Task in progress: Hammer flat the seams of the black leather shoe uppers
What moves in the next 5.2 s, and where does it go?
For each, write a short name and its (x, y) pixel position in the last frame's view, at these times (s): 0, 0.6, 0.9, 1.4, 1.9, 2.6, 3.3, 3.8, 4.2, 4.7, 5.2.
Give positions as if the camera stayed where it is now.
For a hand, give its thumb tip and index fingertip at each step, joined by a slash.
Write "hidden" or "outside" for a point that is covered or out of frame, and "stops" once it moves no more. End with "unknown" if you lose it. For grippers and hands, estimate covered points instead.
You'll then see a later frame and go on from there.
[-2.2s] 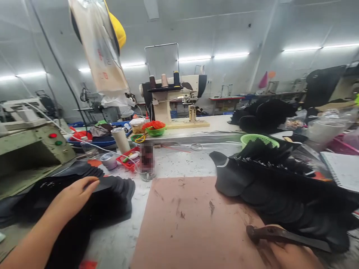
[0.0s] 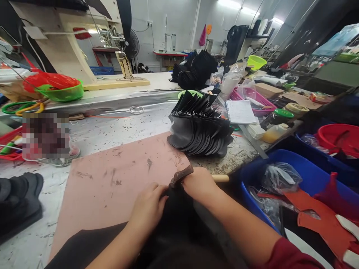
hammer with wooden handle: (182, 176) (177, 174) (180, 171) (175, 184) (171, 189) (165, 197) (158, 204) (154, 207) (148, 215) (139, 224) (122, 231)
black leather shoe upper: (151, 232) (158, 228) (154, 230) (146, 238) (141, 243) (142, 247) (139, 250) (136, 251) (136, 252) (134, 259) outside
left hand: (164, 196)/(168, 191) (162, 195)/(171, 194) (163, 193)/(170, 195) (159, 202)/(166, 204) (154, 211)/(159, 216) (141, 222)/(151, 222) (135, 227)/(145, 227) (128, 231)/(138, 233) (121, 235)/(134, 236) (111, 240)/(127, 242) (95, 248)/(112, 250)
right hand: (184, 177)/(182, 177) (181, 173)/(180, 176) (184, 174)/(182, 176) (179, 182)/(176, 181) unknown

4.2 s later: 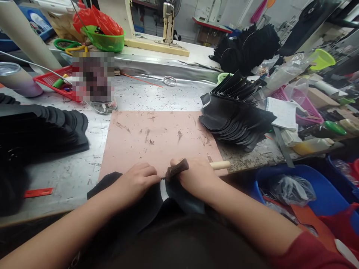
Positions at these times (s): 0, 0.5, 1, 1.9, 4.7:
hammer with wooden handle: (177, 170) (170, 174) (156, 174) (134, 171) (227, 148)
black leather shoe upper: (163, 193) (161, 197) (153, 203) (146, 206) hidden
left hand: (153, 177)/(161, 182) (144, 178)/(154, 184) (131, 179)/(142, 186) (108, 181)/(119, 187) unknown
right hand: (177, 169)/(175, 170) (171, 171)/(169, 174) (161, 174)/(156, 177) (138, 176)/(135, 178) (225, 147)/(220, 146)

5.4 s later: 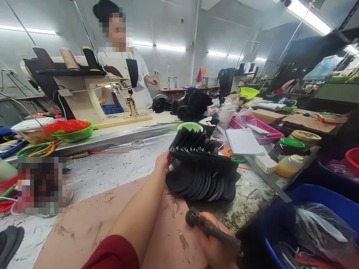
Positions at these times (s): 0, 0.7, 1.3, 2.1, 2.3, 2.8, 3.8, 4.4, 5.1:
hammer with wooden handle: (209, 226) (209, 229) outside outside outside (184, 228) (173, 221) (168, 236) (159, 254)
black leather shoe upper: (174, 170) (140, 244) outside outside outside outside outside outside outside
left hand: (170, 149)/(170, 150) (109, 263)/(115, 263) outside unknown
right hand: (199, 224)/(198, 216) (204, 230)/(197, 224) outside outside outside (185, 228)/(184, 228) (174, 225)/(174, 228) (172, 239)/(172, 240) (162, 263)/(160, 265)

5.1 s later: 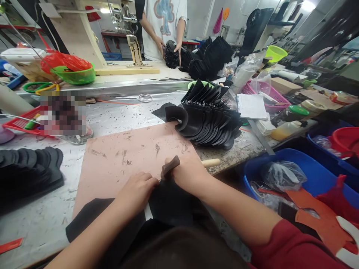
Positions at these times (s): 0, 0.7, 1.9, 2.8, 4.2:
hammer with wooden handle: (171, 167) (160, 178) (152, 188) (129, 199) (87, 205)
black leather shoe upper: (151, 209) (146, 212) (141, 217) (131, 235) (115, 247)
left hand: (152, 184)/(158, 188) (142, 193)/(148, 197) (124, 205)/(136, 207) (105, 214)/(116, 218) (59, 250)/(77, 239)
right hand: (173, 169)/(170, 173) (163, 180)/(162, 183) (148, 189)/(148, 191) (133, 201)/(131, 204) (88, 210)/(91, 210)

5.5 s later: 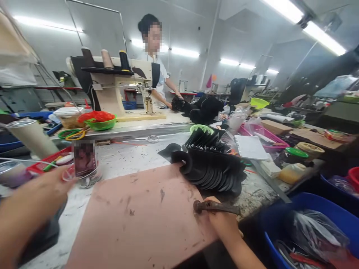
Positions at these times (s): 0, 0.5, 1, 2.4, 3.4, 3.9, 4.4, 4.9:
hammer with wooden handle: (213, 206) hidden hidden (239, 217) (210, 201) (202, 207) (196, 204) (196, 201)
black leather shoe upper: (181, 158) (178, 154) hidden (192, 230) (167, 231) (170, 262) outside outside

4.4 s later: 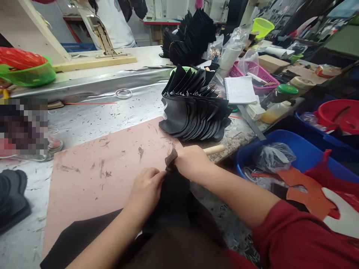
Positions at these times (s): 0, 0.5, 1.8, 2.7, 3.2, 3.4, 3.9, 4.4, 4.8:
hammer with wooden handle: (171, 158) (171, 155) hidden (145, 191) (143, 198) (139, 206) (131, 208) (118, 213) (107, 215)
black leather shoe upper: (146, 220) (144, 221) (140, 226) (131, 232) (128, 234) (125, 237) (120, 245) (108, 258) (105, 265)
left hand: (162, 176)/(166, 174) (159, 177)/(163, 178) (141, 196)/(149, 197) (126, 215)/(137, 213) (115, 221)/(130, 217) (112, 222)/(127, 220) (103, 228)/(120, 227) (87, 239)/(105, 237) (77, 242)/(95, 240)

